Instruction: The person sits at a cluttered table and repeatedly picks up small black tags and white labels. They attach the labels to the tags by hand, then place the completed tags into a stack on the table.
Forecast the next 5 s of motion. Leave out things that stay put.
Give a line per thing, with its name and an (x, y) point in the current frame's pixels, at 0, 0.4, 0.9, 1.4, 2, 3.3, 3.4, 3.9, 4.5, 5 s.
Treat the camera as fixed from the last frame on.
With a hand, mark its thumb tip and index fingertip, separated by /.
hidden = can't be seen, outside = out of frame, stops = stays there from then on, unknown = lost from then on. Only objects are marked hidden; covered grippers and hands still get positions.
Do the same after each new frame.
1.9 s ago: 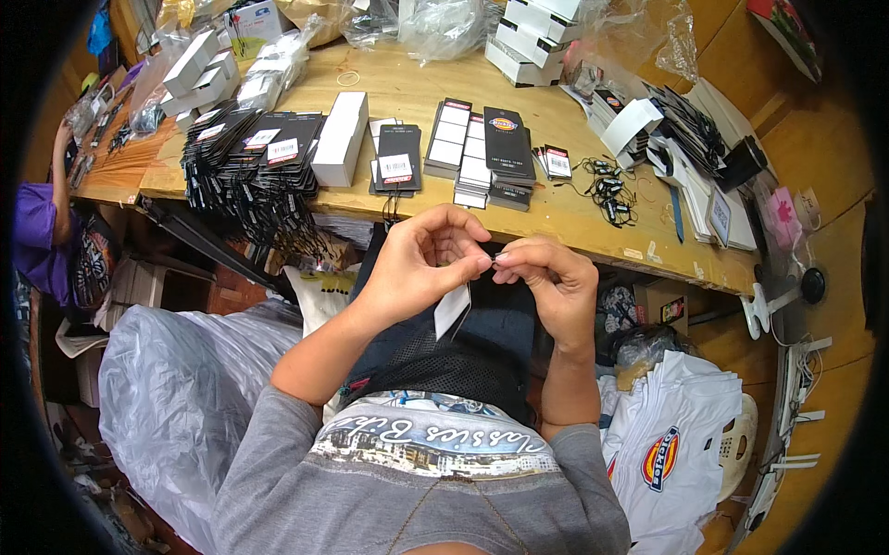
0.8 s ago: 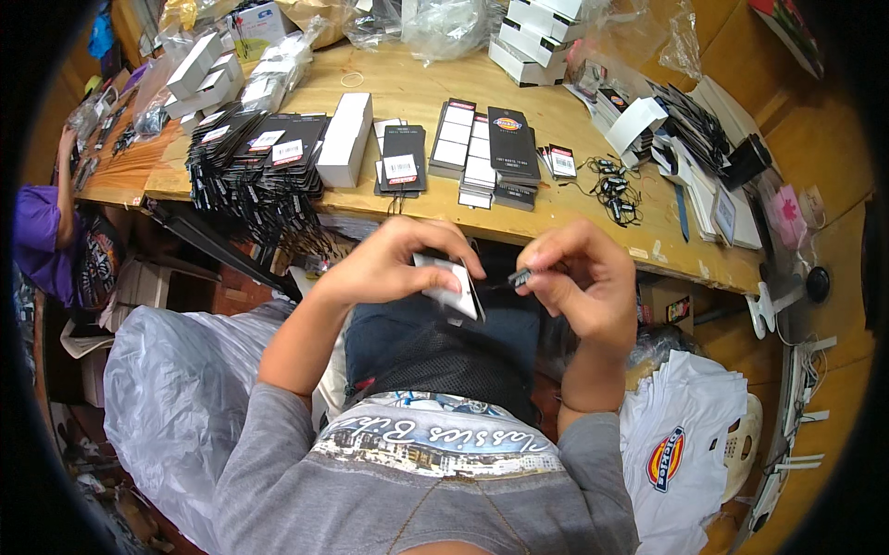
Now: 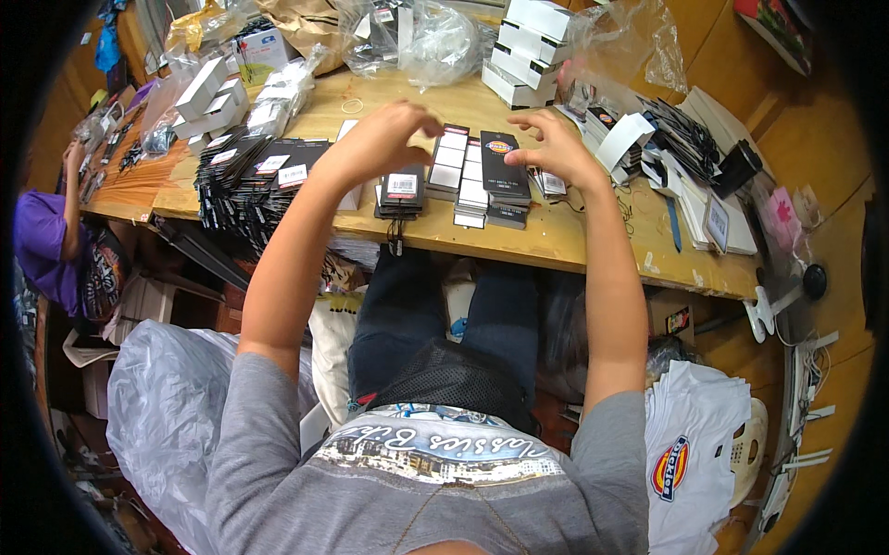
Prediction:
black Dickies hang tag: (503, 164) (502, 158) (498, 149) (484, 174) (498, 242) (509, 255) (514, 254) (469, 265) (492, 291) (487, 252)
long white label card: (447, 158) (447, 155) (464, 175) (447, 198) hidden hidden hidden hidden hidden hidden
small barcode label: (551, 182) (551, 182) (551, 182) (553, 171) (491, 237) (508, 257) (514, 257) (469, 267) (492, 290) (488, 241)
black cord with plastic seal: hidden hidden hidden hidden hidden (600, 146) (570, 171) (531, 223) hidden hidden
left hand: (424, 159)/(435, 133) (449, 168)/(451, 117) (487, 111)/(479, 99) (476, 134)/(471, 132) (487, 219)/(480, 209) (506, 240)/(506, 226) (510, 241)/(511, 227) (465, 253)/(464, 238) (487, 270)/(483, 256) (482, 245)/(485, 225)
right hand: (510, 163)/(513, 126) (507, 174)/(503, 125) (516, 116)/(514, 100) (557, 164)/(568, 158) (587, 164)/(585, 163) (614, 147)/(606, 136) (597, 164)/(589, 152) (598, 223)/(597, 216) (637, 224)/(627, 208) (499, 254)/(493, 247)

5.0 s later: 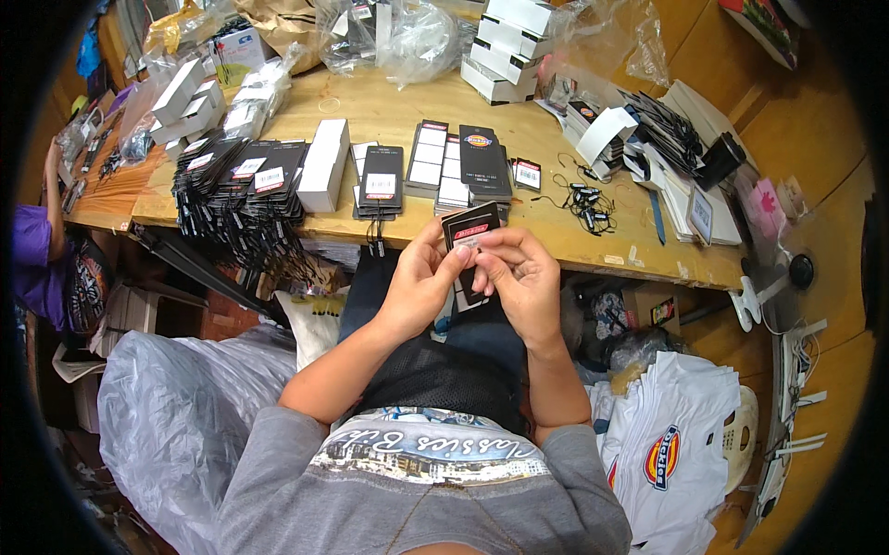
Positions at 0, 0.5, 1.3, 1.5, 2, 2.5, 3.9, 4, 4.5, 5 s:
black Dickies hang tag: (471, 255) (437, 246) (464, 254) (464, 255) (468, 264) (464, 264) (416, 300) (426, 309) (428, 304) (428, 286)
small barcode label: (471, 241) (474, 249) (492, 251) hidden hidden hidden hidden hidden hidden (432, 288)
left hand: (465, 246)/(468, 225) (461, 247)/(449, 230) (450, 261)/(454, 236) (445, 261)/(448, 239) (442, 258)/(462, 238) (447, 262)/(456, 241) (421, 271)/(421, 267) (431, 279)/(430, 274) (425, 270)/(424, 272) (401, 250)/(399, 245)
right hand: (483, 255)/(476, 248) (484, 256)/(494, 252) (506, 243)/(512, 247) (494, 254)/(508, 257) (493, 255)/(504, 256) (479, 264)/(492, 261) (461, 291)/(459, 257) (455, 296)/(453, 254) (459, 297)/(459, 284) (476, 298)/(469, 281)

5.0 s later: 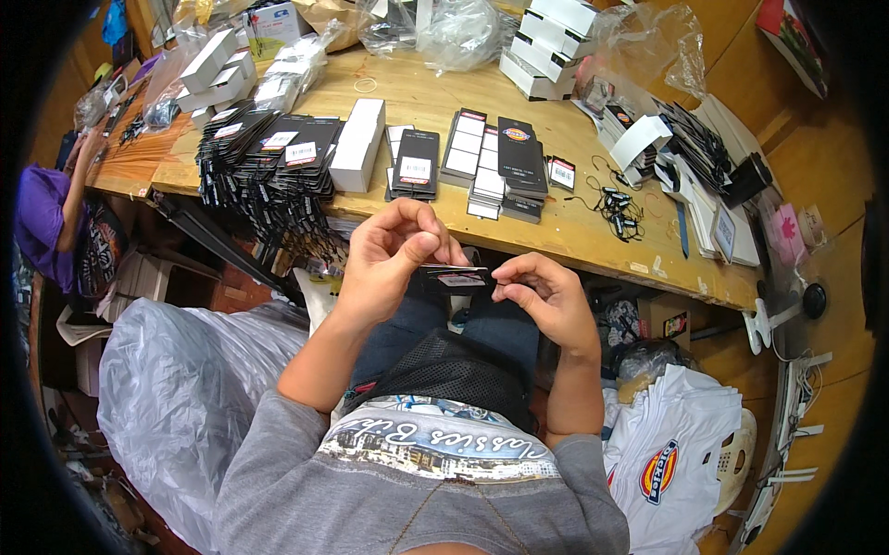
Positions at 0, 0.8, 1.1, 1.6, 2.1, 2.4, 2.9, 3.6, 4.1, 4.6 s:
black Dickies hang tag: (456, 276) (471, 300) (476, 300) (468, 303) (484, 314) (484, 318) (491, 297) (401, 164) stops
small barcode label: (460, 279) (472, 305) hidden hidden hidden (480, 318) (488, 288) (395, 172) stops
black cord with plastic seal: hidden (524, 273) (522, 279) (517, 277) (519, 287) (520, 289) (561, 258) (403, 229) stops
black Dickies hang tag: (522, 155) (522, 155) (522, 155) (522, 155) (522, 155) (522, 155) (522, 155) (522, 155) (521, 153) (524, 133)
long white label card: (464, 144) (464, 144) (464, 144) (464, 144) (464, 144) (464, 144) (464, 144) (464, 144) (468, 142) (473, 109)
left hand: (437, 237)/(435, 231) (489, 269)/(497, 262) (493, 273)/(499, 255) (496, 278)/(496, 257) (508, 280)/(510, 247) (515, 290)/(513, 258) (473, 289)/(485, 264) (422, 132)/(441, 133) (460, 150)/(467, 101) (468, 83)/(465, 53)
right hand: (504, 293)/(499, 275) (533, 278)/(534, 266) (534, 272)/(537, 267) (528, 269)/(532, 266) (524, 272)/(528, 273) (525, 274)/(527, 276) (584, 244)/(583, 250) (508, 195)/(510, 192) (520, 163)/(519, 117) (528, 109)/(531, 96)

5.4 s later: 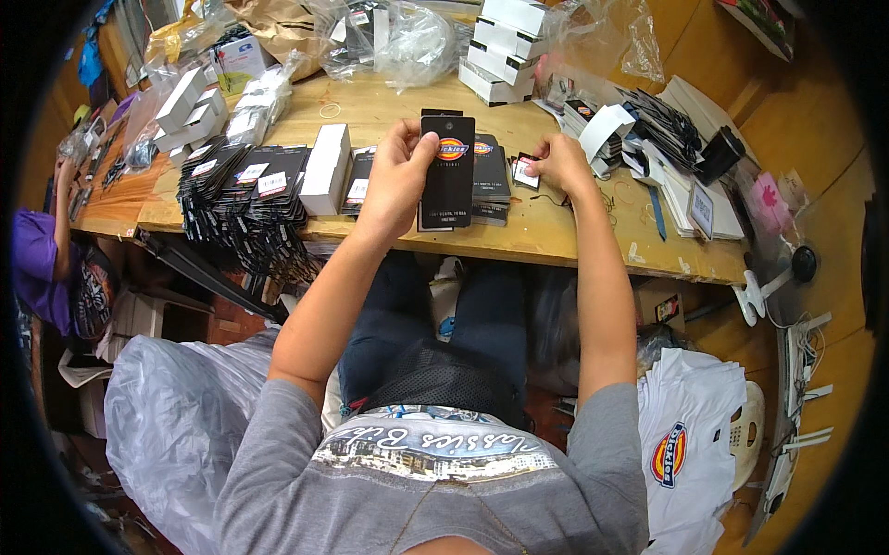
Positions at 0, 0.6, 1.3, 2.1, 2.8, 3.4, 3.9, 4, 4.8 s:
black Dickies hang tag: (447, 172) (488, 255) (486, 266) (467, 302) (455, 270) (449, 258) (458, 267) (458, 268) (469, 266)
small barcode label: (526, 171) (492, 243) (495, 257) (474, 301) (458, 260) (465, 262) (468, 266) (468, 266) hidden
black cord with plastic seal: hidden hidden (558, 162) (540, 256) (504, 283) (473, 304) (482, 298) hidden hidden
left hand: (436, 131)/(439, 128) (485, 230)/(489, 218) (485, 238)/(495, 225) (467, 286)/(473, 277) (448, 244)/(438, 229) (453, 261)/(433, 248) (456, 271)/(456, 255) (451, 273)/(457, 251) (437, 285)/(458, 258)
right hand: (530, 172)/(542, 158) (540, 194)/(547, 188) (571, 162)/(563, 156) (612, 238)/(607, 235) (510, 257)/(506, 243) (480, 264)/(485, 262) (482, 264)/(484, 266) (480, 262)/(482, 264) (479, 272)/(487, 271)

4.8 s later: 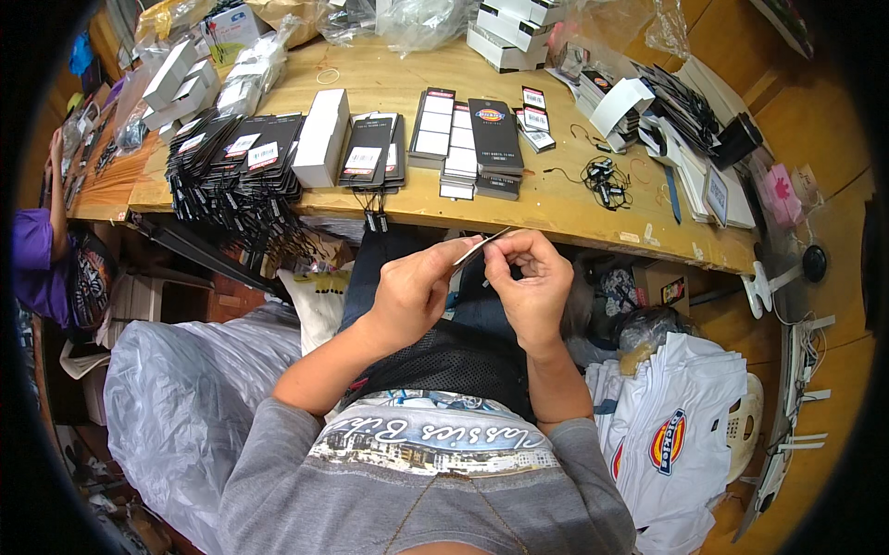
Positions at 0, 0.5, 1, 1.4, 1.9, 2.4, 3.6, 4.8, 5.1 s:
black Dickies hang tag: (478, 247) (474, 247) (470, 264) (439, 295) (435, 267) (438, 282) (450, 292) (525, 309) (534, 306)
small barcode label: hidden hidden hidden hidden (482, 272) hidden hidden (550, 286) (548, 283)
black cord with plastic seal: hidden hidden hidden hidden hidden (507, 266) (503, 253) (573, 224) (571, 223)
left hand: (441, 264)/(465, 235) (444, 250)/(465, 227) (449, 266)/(483, 241) (466, 252)/(465, 248) (424, 235)/(421, 239) (448, 242)/(459, 232) (477, 256)/(473, 230) (556, 280)/(553, 251) (551, 280)/(549, 268)
right hand: (488, 251)/(496, 249) (483, 254)/(494, 253) (487, 257)/(496, 251) (471, 267)/(479, 262) (505, 272)/(505, 265) (506, 276)/(508, 254) (514, 258)/(523, 250) (575, 221)/(580, 208) (567, 222)/(571, 212)

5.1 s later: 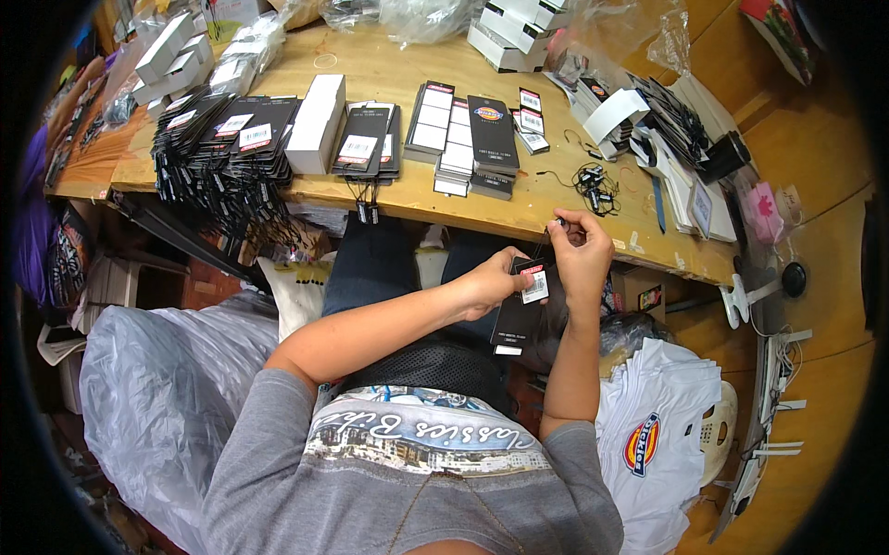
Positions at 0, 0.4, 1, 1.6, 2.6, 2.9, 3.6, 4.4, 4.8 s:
black Dickies hang tag: (518, 305) (508, 307) (391, 129) (367, 137) stops
small barcode label: (533, 283) (529, 285) (383, 124) (358, 149) stops
black cord with plastic seal: (558, 225) (557, 228) (395, 193) (368, 211) (368, 211) hidden hidden hidden hidden
black Dickies hang tag: (493, 132) (493, 132) (493, 132) (488, 135) (484, 87) (471, 115) (510, 191) (482, 233) (480, 236)
long white label card: (432, 117) (432, 117) (432, 117) (428, 122) hidden hidden (491, 237) (470, 287) (466, 292)
small barcode label: hidden hidden (536, 100) (536, 100) (536, 100) (524, 102) (514, 180) (482, 217) (480, 221)
left hand: (537, 281)/(535, 269) (526, 277)/(526, 271) (394, 108)/(410, 114) (423, 133)/(438, 80) (482, 55)/(475, 44) (468, 77)/(464, 72) (510, 169)/(511, 151) (475, 206)/(478, 190) (475, 208)/(477, 196)
right hand: (556, 224)/(560, 214) (550, 227)/(556, 219) (397, 200)/(401, 191) (490, 145)/(482, 94) (532, 52)/(529, 55) (526, 105)/(534, 91) (527, 166)/(542, 154) (566, 133)/(564, 130) (564, 143)/(562, 131)

